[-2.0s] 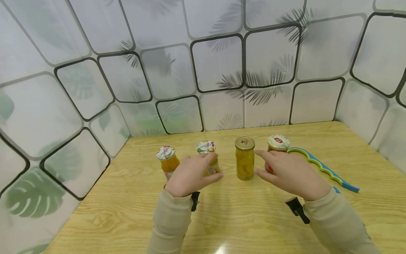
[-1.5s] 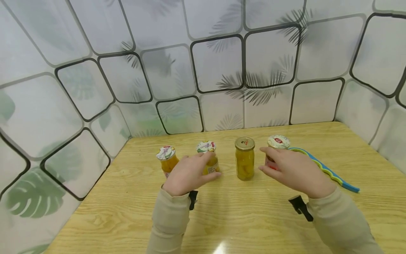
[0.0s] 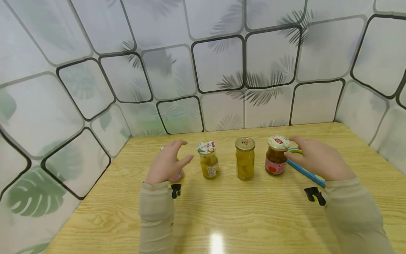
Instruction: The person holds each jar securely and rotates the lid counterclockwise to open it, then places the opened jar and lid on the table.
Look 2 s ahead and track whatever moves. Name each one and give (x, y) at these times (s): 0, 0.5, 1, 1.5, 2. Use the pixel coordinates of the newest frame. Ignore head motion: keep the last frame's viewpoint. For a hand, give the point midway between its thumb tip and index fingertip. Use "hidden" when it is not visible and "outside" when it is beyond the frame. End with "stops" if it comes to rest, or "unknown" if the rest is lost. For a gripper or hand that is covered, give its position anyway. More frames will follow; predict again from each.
left hand: (191, 149) (179, 145) (173, 143) (171, 143) (169, 145)
right hand: (285, 146) (287, 147) (290, 149) (295, 154) (296, 155)

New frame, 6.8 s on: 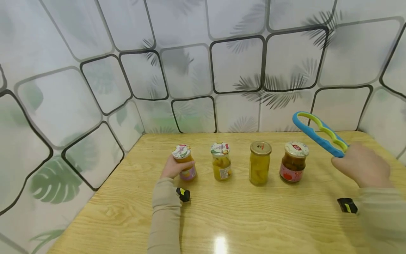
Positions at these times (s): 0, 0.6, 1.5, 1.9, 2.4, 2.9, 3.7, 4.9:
glass jar of orange fruit with purple label: (186, 166) (188, 166) (190, 154) (220, 162) (233, 169) (237, 174) (238, 176) (239, 177)
white patterned jar lid: (181, 151) (183, 151) (183, 136) (213, 142) (230, 149) (236, 149) stops
blue and green jar opener: hidden (291, 137) (288, 138) (288, 141) (275, 150) (266, 158) stops
left hand: (190, 157) (191, 156) (195, 142) (224, 147) (240, 156) (245, 154) stops

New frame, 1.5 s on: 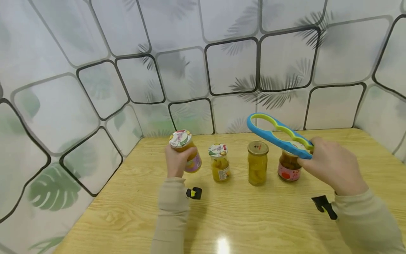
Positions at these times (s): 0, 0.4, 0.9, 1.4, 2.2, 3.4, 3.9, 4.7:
glass jar of orange fruit with purple label: (188, 156) (217, 163) (231, 169) (235, 174) (235, 176) (237, 177) stops
white patterned jar lid: (180, 138) (211, 143) (227, 149) (234, 150) (232, 151) (234, 152) stops
blue and green jar opener: (284, 137) (284, 140) (271, 149) (263, 157) (263, 159) stops
left hand: (192, 143) (221, 148) (238, 156) (242, 154) (243, 155) (245, 156) stops
right hand: (306, 159) (305, 158) (290, 165) (284, 170) (284, 171) (285, 171) (288, 172) (289, 173)

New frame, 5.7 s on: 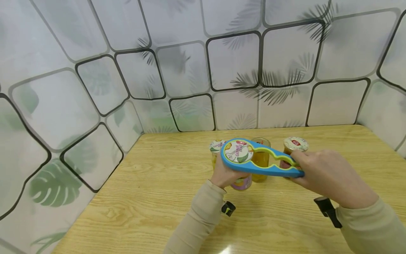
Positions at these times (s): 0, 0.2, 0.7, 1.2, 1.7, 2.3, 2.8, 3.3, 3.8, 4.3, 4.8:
glass jar of orange fruit with purple label: (241, 177) (241, 178) (242, 179) (243, 180) (245, 184) (247, 187) (249, 191) (250, 192) (251, 195) (253, 199) (253, 202)
white patterned jar lid: (238, 151) (238, 152) (239, 152) (240, 153) (243, 157) (247, 161) (248, 165) (250, 167) (253, 170) (255, 174) (257, 177)
blue and green jar opener: (268, 159) (269, 159) (270, 159) (271, 160) (274, 163) (277, 165) (279, 167) (280, 168) (282, 169) (283, 172) (283, 172)
left hand: (249, 157) (249, 157) (250, 158) (251, 159) (251, 163) (254, 167) (256, 172) (256, 174) (258, 177) (261, 183) (262, 186)
right hand: (292, 172) (293, 173) (295, 173) (296, 172) (300, 171) (305, 170) (307, 172) (307, 172) (307, 169) (302, 163) (301, 162)

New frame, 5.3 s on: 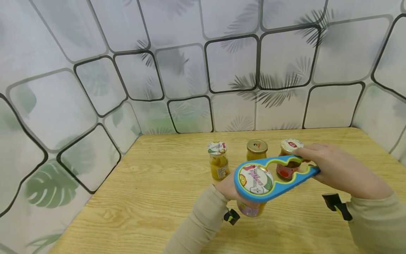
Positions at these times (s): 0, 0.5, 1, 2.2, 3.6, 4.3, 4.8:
glass jar of orange fruit with purple label: (251, 204) (252, 205) (253, 204) (253, 187) (250, 180) stops
white patterned jar lid: (256, 180) (256, 180) (256, 178) (254, 154) (251, 149) stops
blue and green jar opener: (280, 174) (281, 174) (280, 174) (278, 161) stops
left hand: (259, 188) (260, 188) (261, 189) (265, 175) (260, 167) stops

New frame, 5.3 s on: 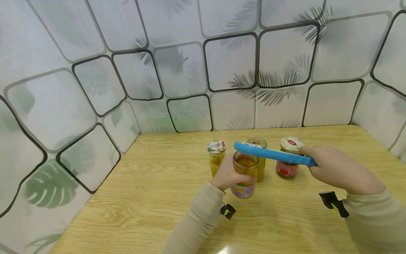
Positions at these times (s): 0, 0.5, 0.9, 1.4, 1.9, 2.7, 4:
glass jar of orange fruit with purple label: (244, 176) (232, 168) (219, 161) (203, 156) (195, 154) (185, 158) (184, 160)
white patterned jar lid: (252, 146) (254, 145) (252, 146) (252, 147) (250, 148) (249, 150) (247, 152)
left hand: (256, 168) (242, 161) (228, 154) (211, 148) (200, 144) (189, 148) (187, 152)

